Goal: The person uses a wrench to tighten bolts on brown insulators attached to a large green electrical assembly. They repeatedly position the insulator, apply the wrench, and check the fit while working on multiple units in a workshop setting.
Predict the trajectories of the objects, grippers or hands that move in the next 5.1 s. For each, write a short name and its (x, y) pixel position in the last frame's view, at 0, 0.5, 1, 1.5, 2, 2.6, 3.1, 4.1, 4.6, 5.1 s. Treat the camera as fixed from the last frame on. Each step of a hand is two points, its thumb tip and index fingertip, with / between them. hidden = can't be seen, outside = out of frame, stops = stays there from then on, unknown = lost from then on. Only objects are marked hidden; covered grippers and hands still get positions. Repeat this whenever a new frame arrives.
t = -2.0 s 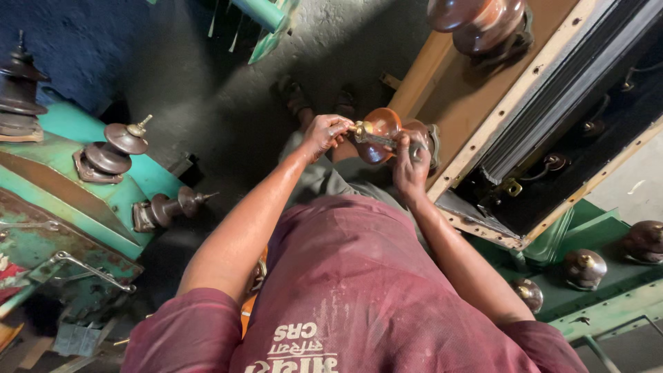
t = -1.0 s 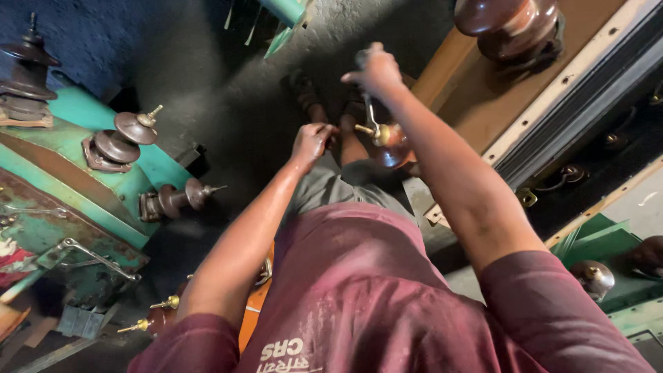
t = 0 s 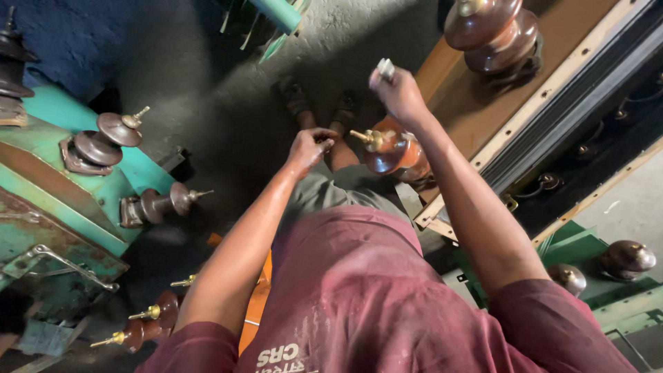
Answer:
steel double open-ended wrench: (395, 85) (381, 138) (377, 136) (389, 118) (402, 111) (405, 103) (380, 127) (377, 125) (410, 95) (428, 90)
left hand: (333, 140)/(337, 135) (344, 129)/(342, 137) (346, 122)/(351, 132) (351, 121)/(353, 133) (350, 120)/(353, 133) (349, 120)/(353, 130) (349, 121)/(351, 129) (349, 120)/(355, 126) stops
right hand: (369, 80)/(374, 82) (358, 145)/(358, 134) (363, 139)/(357, 118) (374, 118)/(372, 107) (376, 117)/(377, 105) (379, 107)/(388, 104) (366, 122)/(366, 111) (362, 127)/(360, 113) (375, 101)/(389, 93) (418, 100)/(429, 95)

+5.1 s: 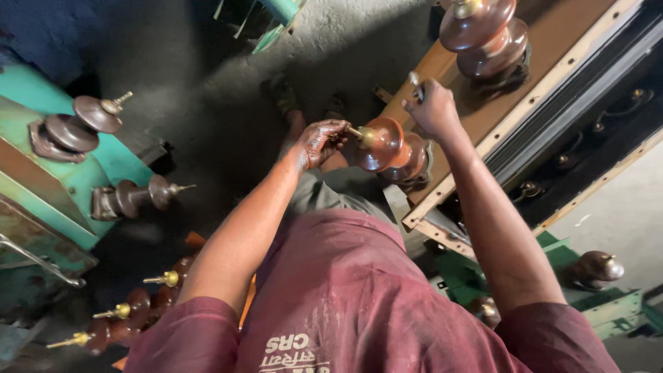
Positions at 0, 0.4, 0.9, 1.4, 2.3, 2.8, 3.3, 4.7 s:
steel double open-ended wrench: (420, 93) (402, 112) (412, 59) (371, 125) (327, 136) (285, 162) (288, 158) (357, 115)
left hand: (345, 121)/(350, 123) (352, 111)/(363, 119) (337, 121)/(351, 128) (337, 117)/(351, 124) (307, 98)/(326, 122) (264, 129)/(279, 151) (267, 127)/(282, 151) (363, 108)/(360, 122)
right hand: (409, 102)/(420, 98) (409, 135)/(408, 118) (403, 99)/(400, 87) (397, 125)/(393, 118) (347, 121)/(343, 108) (302, 89)/(294, 47) (323, 109)/(321, 63) (363, 145)/(367, 127)

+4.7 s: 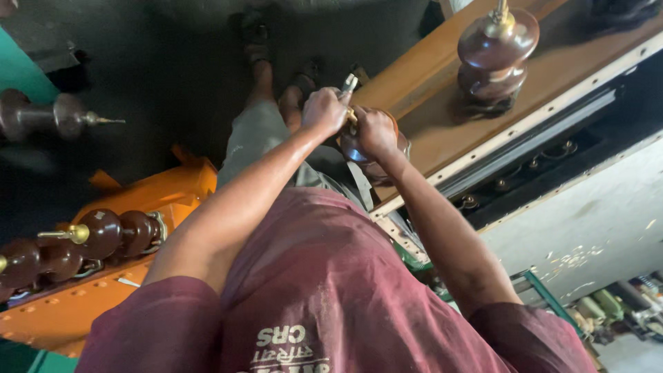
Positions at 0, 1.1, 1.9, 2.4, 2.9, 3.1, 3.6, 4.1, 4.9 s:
steel double open-ended wrench: (344, 95) (306, 97) (293, 96) (249, 118) (211, 136) (218, 133) (235, 119) (310, 102) (398, 116)
left hand: (354, 90)/(344, 102) (323, 79)/(319, 104) (310, 78)/(310, 103) (260, 83)/(264, 113) (211, 97)/(230, 120) (214, 95)/(234, 119) (248, 91)/(256, 115) (312, 65)/(316, 97) (210, 67)/(215, 74)
right hand: (341, 127)/(350, 110) (346, 140)/(341, 123) (370, 104)/(370, 78) (301, 82)/(306, 45) (322, 104)/(331, 64) (330, 90)/(330, 66) (375, 91)/(371, 82) (339, 145)/(335, 134) (398, 128)/(397, 134)

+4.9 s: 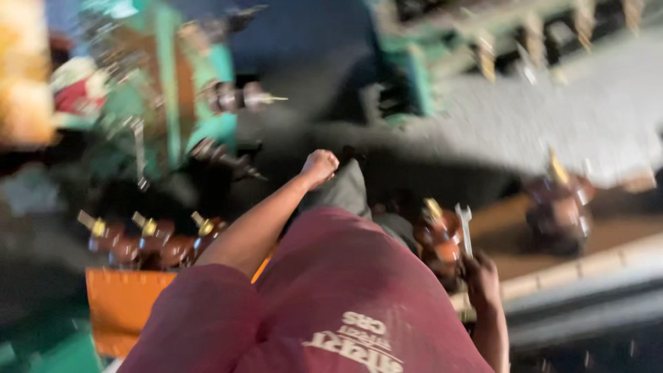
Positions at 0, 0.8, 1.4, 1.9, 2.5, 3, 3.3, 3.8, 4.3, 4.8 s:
steel double open-ended wrench: (467, 242) (465, 194) (458, 195) (484, 250) (510, 200) (489, 191) (473, 193) (452, 191) (472, 178) (469, 194)
small brass nut: (555, 168) (555, 168) (555, 168) (555, 168) (555, 168) (546, 167) (531, 169) (506, 177) (506, 175) (499, 178)
left hand: (335, 163)/(336, 168) (211, 133)/(205, 139) (196, 118)/(199, 121) (254, 150)/(255, 149) (414, 132)/(415, 125) (493, 164)/(506, 158) (490, 169)/(490, 167) (491, 185)/(494, 177) (494, 180)/(506, 171) (486, 181)/(494, 176)
right hand: (465, 253)/(463, 260) (486, 187)/(483, 194) (472, 166)/(471, 182) (479, 255)/(478, 262) (503, 215)/(506, 212) (478, 208)/(487, 202) (462, 203)/(469, 202) (435, 196)/(442, 196) (471, 159)/(478, 156) (466, 195)/(451, 196)

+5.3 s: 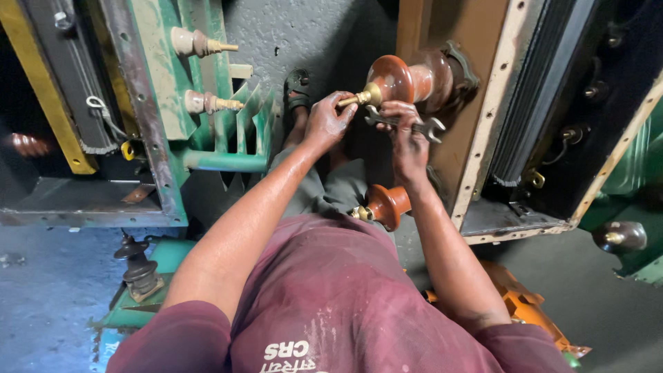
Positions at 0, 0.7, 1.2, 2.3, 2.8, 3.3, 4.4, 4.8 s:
steel double open-ended wrench: (404, 123) (399, 120) (394, 129) (340, 36) (452, 83) (423, 101) (372, 46) (445, 73)
left hand: (356, 105)/(352, 95) (355, 105)/(355, 95) (359, 105)/(362, 100) (358, 109)/(360, 107) (370, 105)/(360, 98) (360, 80)/(351, 85) (355, 103)/(349, 95) (374, 97)/(367, 89)
right hand: (411, 116)/(392, 118) (407, 118)/(388, 119) (398, 127)/(380, 118) (308, 10)/(328, 21) (452, 66)/(438, 84) (427, 88)/(408, 102) outside/(361, 6) (449, 36)/(442, 63)

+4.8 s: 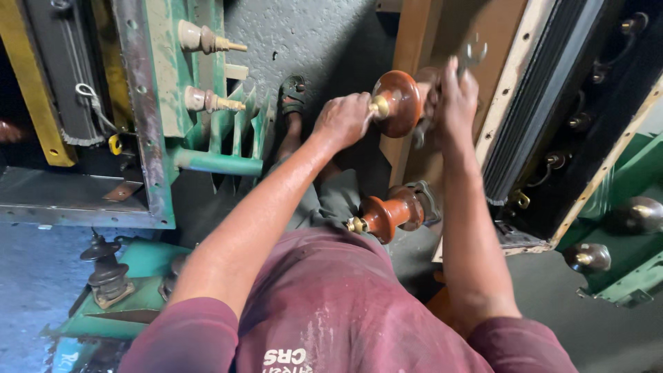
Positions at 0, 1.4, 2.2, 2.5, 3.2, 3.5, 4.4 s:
steel double open-ended wrench: (448, 93) (466, 123) (455, 126) (449, 122) (444, 111) stops
left hand: (374, 110)/(367, 102) (342, 119)/(338, 99) (346, 109)/(339, 103) (333, 119)/(334, 91) (324, 86)/(327, 91) (324, 92)/(329, 71) (322, 100)/(311, 95)
right hand: (453, 58)/(445, 83) (452, 116)/(466, 113) (438, 114)/(454, 113) (437, 104)/(449, 107) (429, 97)/(443, 97) (427, 95)/(442, 95) (433, 96)/(445, 96)

